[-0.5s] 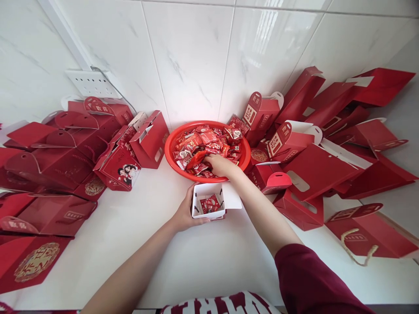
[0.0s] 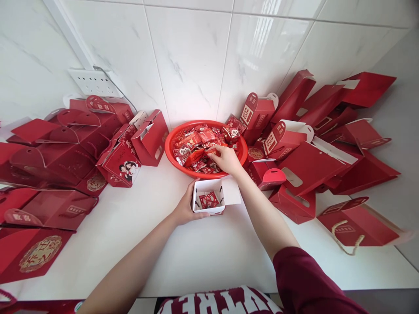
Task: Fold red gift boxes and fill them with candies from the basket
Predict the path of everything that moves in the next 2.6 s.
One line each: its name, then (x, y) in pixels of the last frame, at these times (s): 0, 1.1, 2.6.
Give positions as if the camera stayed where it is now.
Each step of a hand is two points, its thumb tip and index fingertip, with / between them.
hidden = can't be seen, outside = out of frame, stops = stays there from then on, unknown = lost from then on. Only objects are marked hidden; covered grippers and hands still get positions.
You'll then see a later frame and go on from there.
red gift box with white label and cord handles: (209, 198) (215, 206) (215, 211)
small red wrapped candy: (211, 151) (211, 204) hidden
left hand: (209, 216)/(201, 179) (196, 200)/(200, 192) (206, 209)/(211, 193)
right hand: (209, 155)/(208, 154) (238, 224)/(238, 187) (225, 214)/(226, 188)

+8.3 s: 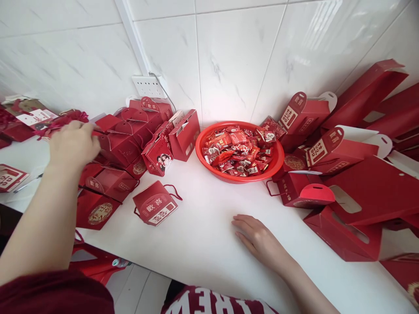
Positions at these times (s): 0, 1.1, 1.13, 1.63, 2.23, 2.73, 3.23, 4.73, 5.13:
red gift box with white label and cord handles: (155, 204) (41, 155) (45, 155) (74, 168) (84, 166) stops
small red gift box with rounded flaps and cord handles: (303, 189) (303, 189) (303, 189) (303, 189) (303, 189) (304, 185) (279, 198) (238, 209) (234, 211)
left hand: (104, 139)/(99, 130) (54, 151)/(13, 139) (54, 151)/(13, 139) (80, 162)/(61, 150) (75, 150)/(64, 140) (234, 217)/(247, 208) (229, 202)/(236, 188) (226, 199)/(234, 186) (228, 191)/(235, 189)
right hand: (241, 233)/(232, 225) (241, 232)/(233, 225) (241, 232)/(233, 225) (241, 232)/(232, 225) (242, 235)/(234, 226) (306, 195)/(324, 182) (328, 197)/(312, 196) (258, 220)/(250, 217) (244, 227)/(236, 225)

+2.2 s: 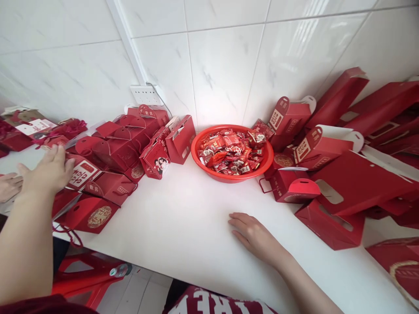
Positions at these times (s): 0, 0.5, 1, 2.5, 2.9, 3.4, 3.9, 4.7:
small red gift box with rounded flaps and cord handles: (293, 186) (292, 181) (269, 194) (232, 206) (229, 208) (230, 210) (229, 216) (233, 210)
left hand: (78, 157)/(67, 148) (229, 215)/(241, 205) (224, 200)/(230, 187) (221, 197)/(228, 185) (223, 190)/(229, 188) (234, 227)/(236, 187) (228, 230)/(237, 194) (233, 225)/(224, 193)
right hand: (238, 232)/(230, 224) (293, 190)/(309, 177) (311, 189)/(298, 190) (251, 215)/(243, 212) (238, 222)/(230, 220) (233, 225)/(227, 210) (243, 206)/(242, 207) (246, 202)/(258, 214)

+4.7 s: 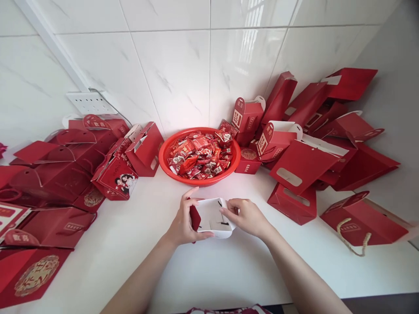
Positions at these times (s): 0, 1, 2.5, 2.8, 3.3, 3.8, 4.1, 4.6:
small red gift box with rounded flaps and cord handles: (211, 219) (211, 219) (206, 204) stops
long red and gold snack packet: hidden hidden hidden hidden hidden (217, 150) (218, 139) (201, 152)
left hand: (213, 236)/(199, 203) (191, 211)/(195, 190) (205, 217)/(194, 186) (205, 221)/(193, 186) (204, 221)/(195, 187) stops
right hand: (222, 207)/(236, 216) (223, 208)/(235, 216) (223, 183)/(219, 172) (197, 147)/(192, 148) (188, 158)/(180, 151) (220, 152)/(217, 156) (226, 149)/(227, 135) (215, 166)/(217, 154)

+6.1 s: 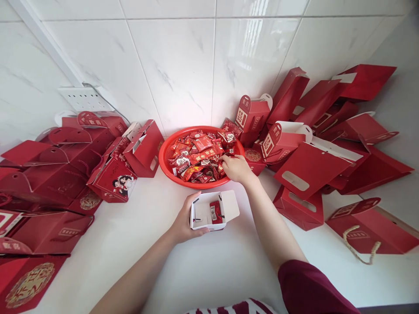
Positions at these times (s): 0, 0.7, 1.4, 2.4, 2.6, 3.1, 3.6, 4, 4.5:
small red and white candy: hidden (222, 163) (229, 162) (231, 163) (225, 166) (221, 171) hidden hidden hidden
right hand: (223, 163)/(220, 161) (227, 164)/(218, 163) (234, 163)/(229, 154) (231, 161)/(234, 156) (228, 162)/(230, 158) (217, 169)/(223, 175) (220, 179)/(221, 180) (227, 181)/(223, 180) (226, 176)/(222, 181)

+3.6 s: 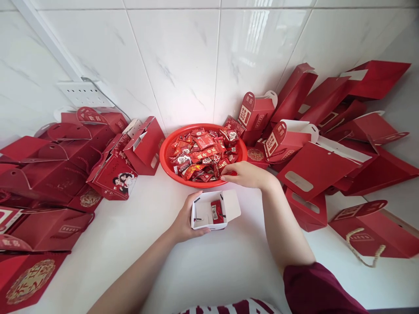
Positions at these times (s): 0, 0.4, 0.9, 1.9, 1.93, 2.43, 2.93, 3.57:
red and gold wrapped candy: hidden hidden (224, 175) (203, 222) stops
right hand: (222, 178)/(223, 179) (229, 181)/(225, 179) (228, 175)/(224, 180) (229, 154)/(230, 155) (227, 155)/(228, 154) (219, 162)/(220, 158) (217, 157)/(217, 161) (211, 157)/(211, 163)

